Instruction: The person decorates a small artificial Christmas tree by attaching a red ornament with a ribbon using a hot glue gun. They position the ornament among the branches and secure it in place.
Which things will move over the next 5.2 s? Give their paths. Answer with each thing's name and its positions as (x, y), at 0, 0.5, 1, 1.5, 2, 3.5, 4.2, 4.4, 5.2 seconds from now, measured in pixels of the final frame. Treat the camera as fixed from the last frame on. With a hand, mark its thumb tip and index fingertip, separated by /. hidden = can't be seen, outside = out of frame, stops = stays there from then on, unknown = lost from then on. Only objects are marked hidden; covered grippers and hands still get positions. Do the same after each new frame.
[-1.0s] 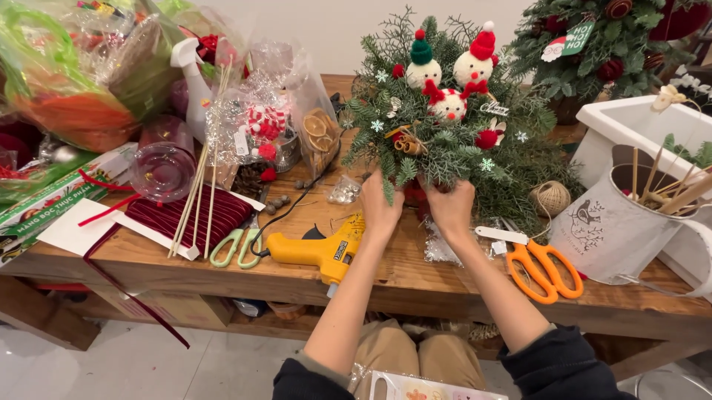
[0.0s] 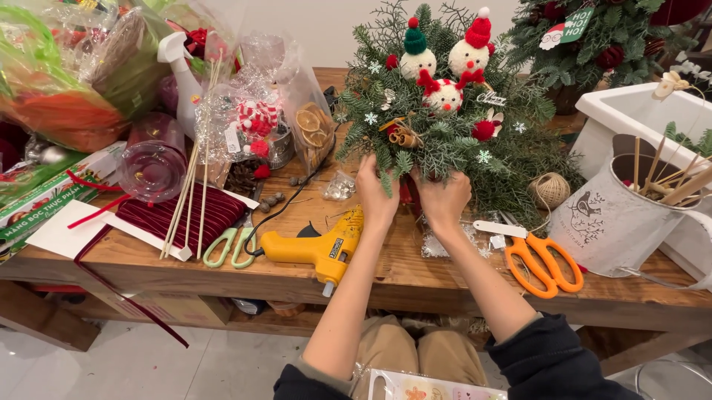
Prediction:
left hand: (391, 173)/(376, 156) (382, 171)/(385, 164) (379, 179)/(384, 171) (393, 191)/(390, 180) (386, 190)/(380, 182) (366, 179)/(374, 175) (242, 200)/(239, 199) (346, 221)/(343, 227) (464, 301)/(468, 302)
right hand: (416, 173)/(424, 188) (418, 172)/(425, 186) (417, 174)/(426, 180) (417, 172)/(424, 174) (418, 178)/(423, 179) (466, 203)/(460, 196) (514, 275)/(502, 275) (489, 286)/(472, 282) (470, 304)/(462, 294)

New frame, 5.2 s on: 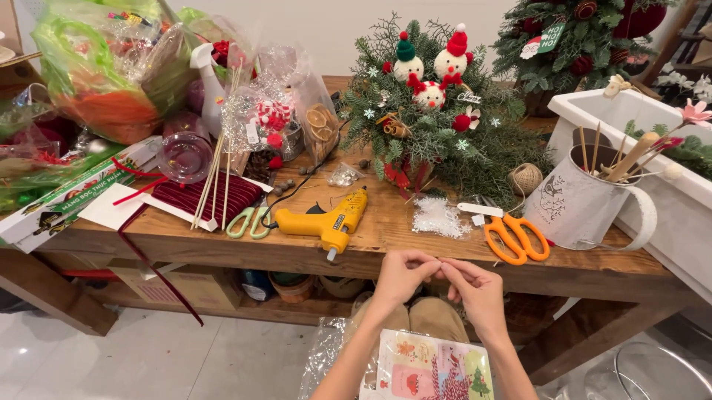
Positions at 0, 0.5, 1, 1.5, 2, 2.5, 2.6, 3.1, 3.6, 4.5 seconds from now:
left hand: (439, 265)/(443, 266) (407, 198)/(408, 180) (402, 196)/(405, 174) (406, 195)/(405, 177) (394, 202)/(404, 209) (410, 191)/(413, 187) (412, 192)/(415, 189) (399, 192)/(400, 189) (393, 193)/(394, 191) (447, 234)/(440, 234)
right hand: (445, 267)/(439, 261) (464, 277)/(458, 273) (459, 279)/(453, 277) (462, 279)/(455, 278) (467, 280)/(462, 280) (459, 268)/(451, 268) (467, 267)/(457, 260) (446, 197)/(442, 190) (415, 181)/(417, 177) (451, 233)/(441, 235)

